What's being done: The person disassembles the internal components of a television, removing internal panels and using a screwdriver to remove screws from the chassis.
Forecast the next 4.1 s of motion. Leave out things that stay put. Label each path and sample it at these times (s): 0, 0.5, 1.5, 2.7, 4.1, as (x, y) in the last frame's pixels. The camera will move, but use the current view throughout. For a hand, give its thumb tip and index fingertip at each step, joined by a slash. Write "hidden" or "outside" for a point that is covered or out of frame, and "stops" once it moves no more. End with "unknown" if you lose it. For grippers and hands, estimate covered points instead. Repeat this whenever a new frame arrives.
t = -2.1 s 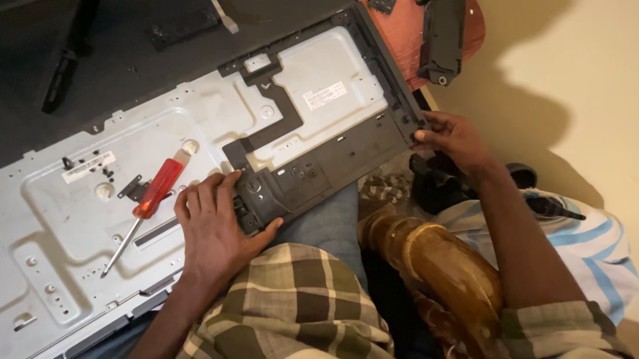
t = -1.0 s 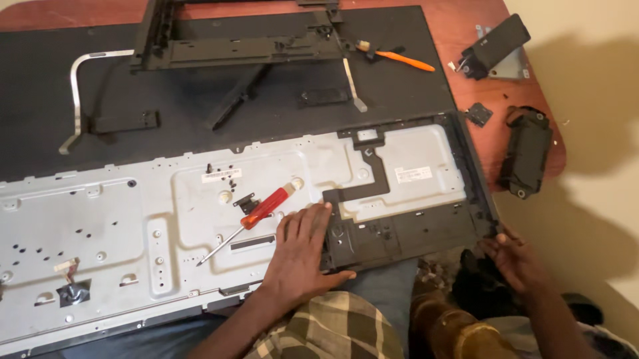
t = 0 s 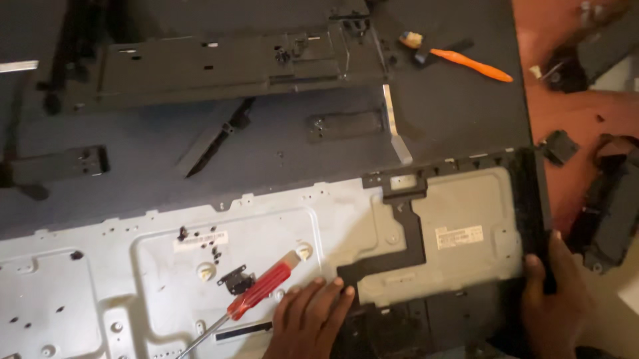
left hand: (339, 320)/(347, 289) (354, 356)/(342, 287) outside/(350, 292) (350, 352)/(334, 281) (353, 351)/(332, 277)
right hand: (533, 259)/(553, 241) (534, 256)/(555, 232) (536, 262)/(544, 245) (525, 251)/(556, 244) (523, 248)/(555, 239)

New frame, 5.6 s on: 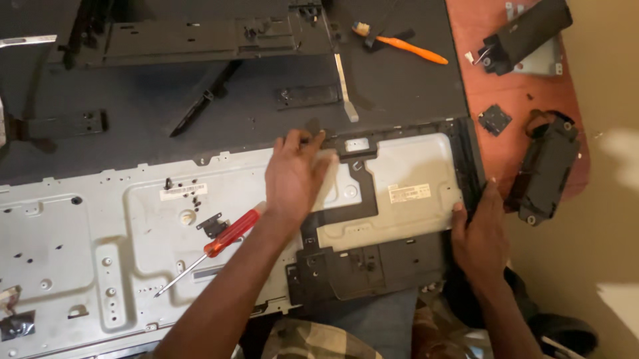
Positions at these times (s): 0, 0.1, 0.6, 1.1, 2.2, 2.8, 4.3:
black plastic corner frame panel: (384, 262) (386, 259) (387, 256) (390, 261) (389, 260) (393, 251) (388, 253)
left hand: (330, 156)/(322, 132) (326, 151)/(323, 132) (325, 143)/(319, 132) (322, 142)/(317, 135) (317, 143)/(315, 137) (318, 139)/(317, 135) (311, 315)/(289, 258)
right hand: (460, 205)/(494, 179) (461, 202)/(495, 177) (465, 193)/(490, 178) (470, 192)/(496, 178) (477, 200)/(489, 175) (474, 194)/(482, 170) (473, 194)/(489, 175)

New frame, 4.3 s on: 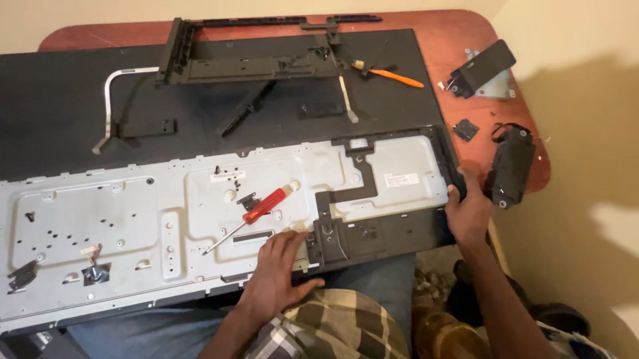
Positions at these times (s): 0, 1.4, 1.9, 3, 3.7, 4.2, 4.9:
left hand: (321, 280)/(302, 231) (314, 264)/(308, 229) (315, 262)/(305, 226) (312, 265)/(305, 230) (314, 263)/(309, 230) (311, 264)/(304, 229) (313, 259)/(303, 221)
right hand: (452, 188)/(462, 171) (465, 206)/(475, 197) (467, 201)/(472, 195) (467, 195)/(475, 191) stops

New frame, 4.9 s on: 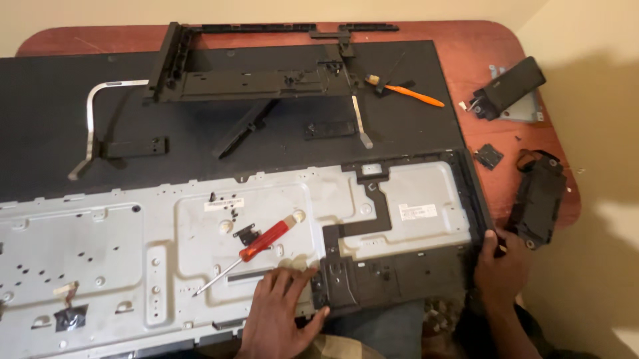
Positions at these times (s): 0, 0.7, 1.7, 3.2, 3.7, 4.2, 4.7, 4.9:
black plastic corner frame panel: (401, 276) (403, 276) (398, 273) (402, 273) (401, 269) (405, 268) (395, 256) (397, 262)
left hand: (324, 312)/(313, 267) (327, 204)/(336, 169) (345, 167)/(338, 167) (342, 173)/(339, 159) (350, 168)/(345, 164) (350, 166)/(348, 161) (345, 160)/(345, 157) (333, 167)/(337, 157)
right hand: (491, 232)/(498, 231) (494, 235)/(498, 237) (481, 239)/(498, 236) (481, 241)/(499, 229) (467, 210)/(488, 197) (470, 203)/(484, 182) (447, 194)/(474, 173) (444, 196)/(476, 173)

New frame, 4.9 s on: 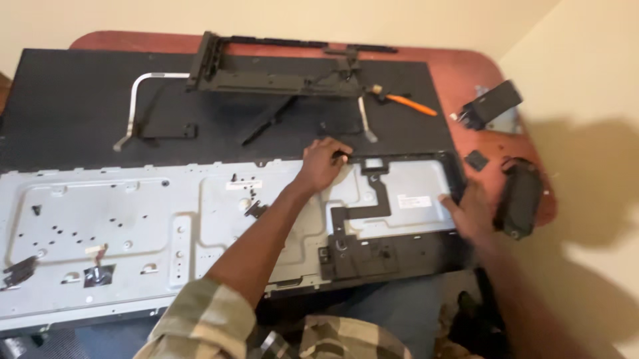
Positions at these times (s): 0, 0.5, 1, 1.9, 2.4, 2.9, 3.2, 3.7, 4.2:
black plastic corner frame panel: (395, 254) (398, 258) (396, 257) (400, 262) (396, 260) (390, 252) (387, 244) (380, 244) (404, 257)
left hand: (342, 162)/(346, 153) (320, 272)/(316, 255) (320, 274)/(315, 261) (325, 290)/(325, 262) (324, 288)/(324, 265) (320, 284)/(321, 264) (320, 282)/(319, 262) (315, 280)/(314, 259) (230, 249)/(227, 240)
right hand: (439, 198)/(467, 179) (435, 197)/(468, 179) (451, 195)/(471, 178) (456, 191)/(472, 179) (456, 191)/(470, 178) (456, 190)/(469, 176) (452, 190)/(463, 179) (449, 195)/(461, 189) (437, 187)/(452, 170)

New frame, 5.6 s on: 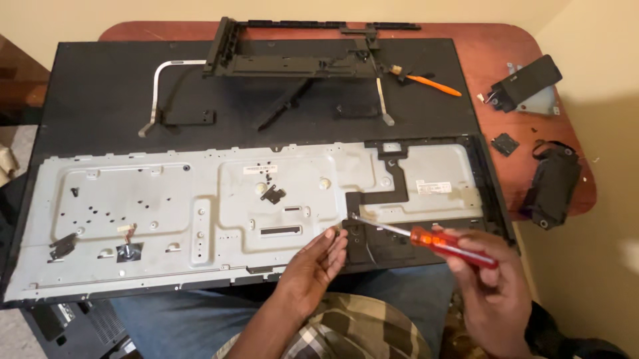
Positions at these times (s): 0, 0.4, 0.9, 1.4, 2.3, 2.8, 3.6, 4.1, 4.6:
red-handled screwdriver: (424, 238) (417, 251) (413, 241) (431, 243) (387, 234) (382, 228) (434, 224) (429, 222) (429, 220)
small black screw: (353, 216) (345, 240) (339, 231) (371, 261) hidden hidden hidden hidden hidden
left hand: (327, 233)/(335, 230) (324, 232)/(333, 231) (331, 234)/(340, 230) (364, 264)/(365, 254) (364, 250)/(363, 238) (346, 237)/(346, 228) (353, 232)/(352, 223) (353, 233)/(353, 225) (354, 238)/(355, 231)
right hand: (454, 262)/(465, 243) (449, 270)/(454, 249) (444, 260)/(450, 241) (458, 250)/(476, 212) (396, 246)/(403, 217) (392, 233)/(395, 202) (459, 229)/(482, 199) (453, 225)/(473, 194) (449, 223)/(468, 192)

